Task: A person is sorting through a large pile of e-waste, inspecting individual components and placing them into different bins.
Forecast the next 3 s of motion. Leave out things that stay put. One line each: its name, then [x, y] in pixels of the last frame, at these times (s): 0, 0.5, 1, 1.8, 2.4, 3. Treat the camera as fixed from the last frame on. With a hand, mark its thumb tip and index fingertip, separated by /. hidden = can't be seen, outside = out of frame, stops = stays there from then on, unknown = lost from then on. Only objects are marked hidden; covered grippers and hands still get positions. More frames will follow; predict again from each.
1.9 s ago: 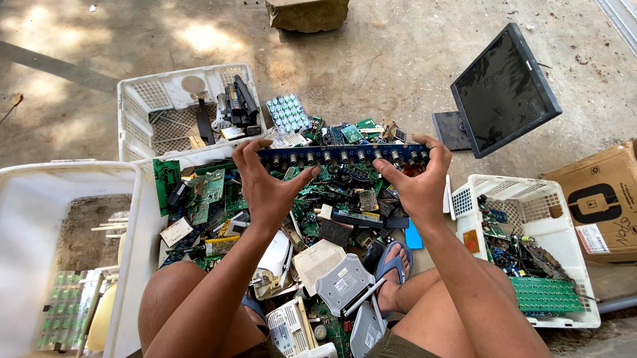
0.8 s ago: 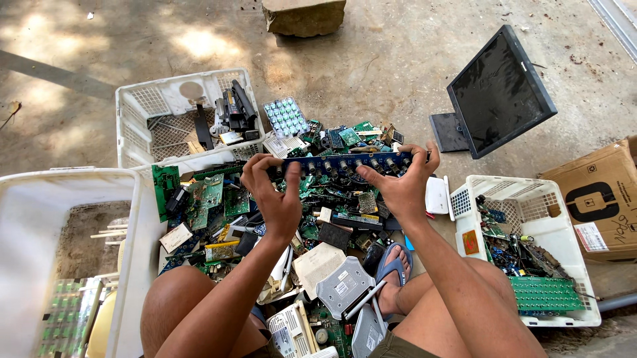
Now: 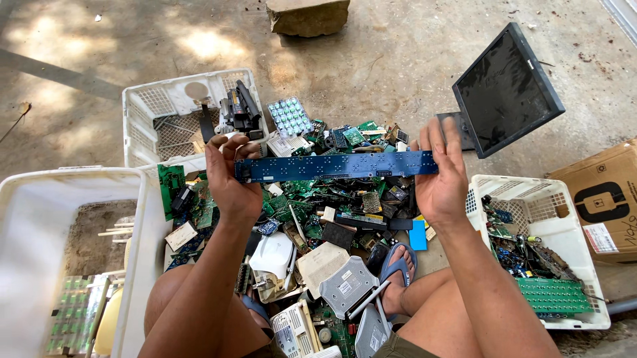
long blue circuit board with knobs: [336, 166] [344, 172] [341, 179] [270, 159] [276, 193] [291, 212]
left hand: [202, 153]/[224, 138] [184, 163]/[238, 141] [224, 156]/[235, 172] [176, 114]/[160, 92] [234, 133]/[226, 97] [267, 149]/[268, 121]
right hand: [446, 146]/[447, 121] [491, 146]/[448, 145] [444, 149]/[442, 167] [365, 196]/[350, 190] [320, 262]/[311, 258] [317, 296]/[308, 289]

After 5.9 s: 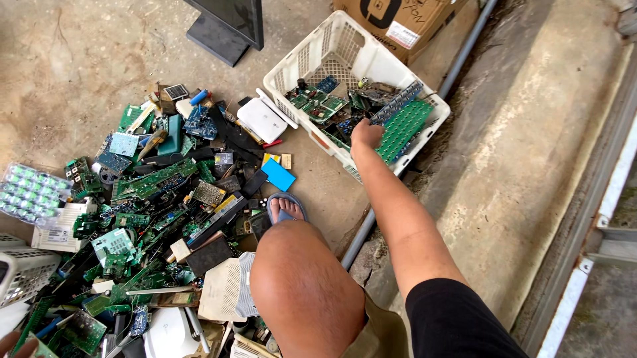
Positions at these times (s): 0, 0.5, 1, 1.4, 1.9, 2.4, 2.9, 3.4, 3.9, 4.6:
long blue circuit board with knobs: [392, 106] [378, 110] [322, 78] [311, 79] stops
green circuit board with LCD strip: [154, 182] [154, 182] [154, 182] [154, 182] [154, 182] [145, 189] outside outside outside outside
right hand: [363, 120]/[371, 128] [352, 129]/[364, 133] [308, 93]/[321, 96] [294, 95]/[308, 96] [203, 172]/[195, 160] [175, 180]/[164, 172] outside [57, 326]/[8, 280] outside outside

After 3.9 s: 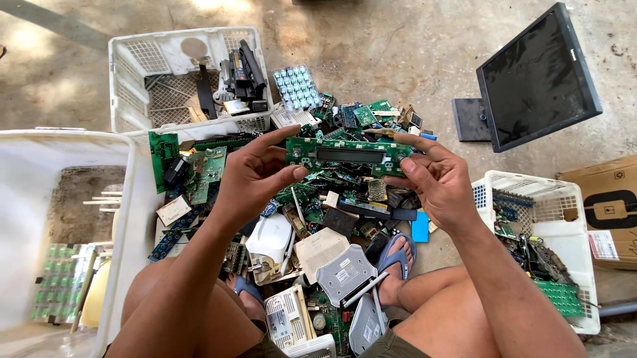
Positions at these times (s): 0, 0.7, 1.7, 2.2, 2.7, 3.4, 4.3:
green circuit board with LCD strip: [349, 156] [354, 158] [355, 159] [361, 150] [359, 159] [358, 155] [359, 150]
left hand: [296, 169]/[289, 130] [301, 166]/[302, 144] [299, 166]/[301, 146] [304, 167]/[300, 131] [305, 166]/[299, 135] [300, 162]/[297, 139] [299, 164]/[292, 128]
right hand: [404, 163]/[398, 138] [409, 165]/[402, 142] [410, 168]/[403, 144] [416, 157]/[416, 128] [411, 166]/[413, 141] [407, 166]/[403, 140] [414, 166]/[415, 129]

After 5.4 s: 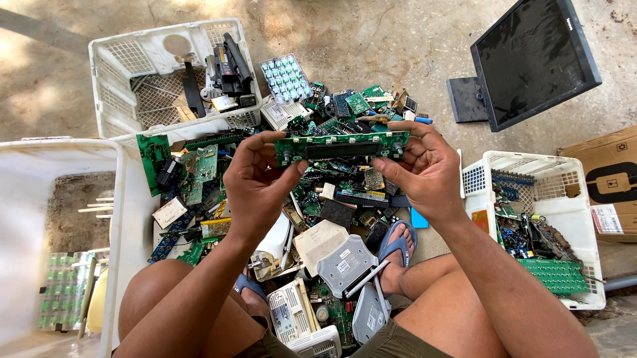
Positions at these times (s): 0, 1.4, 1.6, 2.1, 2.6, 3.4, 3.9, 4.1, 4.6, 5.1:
green circuit board with LCD strip: [342, 148] [339, 160] [338, 161] [337, 202] [337, 211] [337, 217] [343, 165] [335, 167] [355, 156] [345, 152]
left hand: [299, 166]/[275, 139] [298, 157]/[293, 146] [298, 157]/[294, 148] [308, 186]/[305, 180] [314, 195]/[314, 195] [323, 186]/[319, 185] [309, 202]/[312, 169] [292, 172]/[295, 152] [290, 173]/[300, 144] [279, 160]/[276, 152]
right hand: [382, 163]/[394, 129] [384, 151]/[382, 147] [379, 156]/[379, 151] [366, 185]/[360, 192] [355, 196]/[355, 203] [338, 201]/[328, 206] [355, 171]/[350, 165] [353, 175]/[346, 156] [374, 173]/[370, 158] [372, 170]/[369, 170]

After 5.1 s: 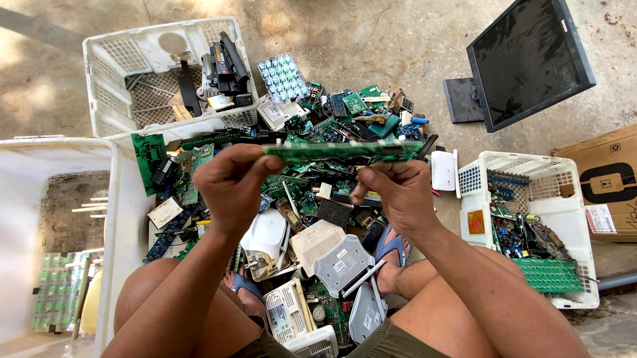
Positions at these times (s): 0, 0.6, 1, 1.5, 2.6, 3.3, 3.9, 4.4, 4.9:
green circuit board with LCD strip: [343, 151] [335, 134] [336, 136] [341, 137] [317, 161] [348, 146] [344, 138] [318, 168] [331, 139]
left hand: [277, 159]/[274, 151] [259, 148]/[261, 135] [262, 151]/[262, 134] [265, 156]/[257, 127] [263, 148]/[238, 122] [295, 190]/[283, 161] [278, 174]/[273, 148] [272, 147]/[267, 121] [265, 141]/[264, 124]
right hand: [370, 170]/[367, 170] [403, 146]/[399, 137] [407, 148]/[416, 119] [413, 153]/[426, 115] [383, 203]/[384, 199] [406, 142]/[414, 109] [394, 163]/[415, 109] [356, 221]/[371, 189] [386, 151]/[387, 135]

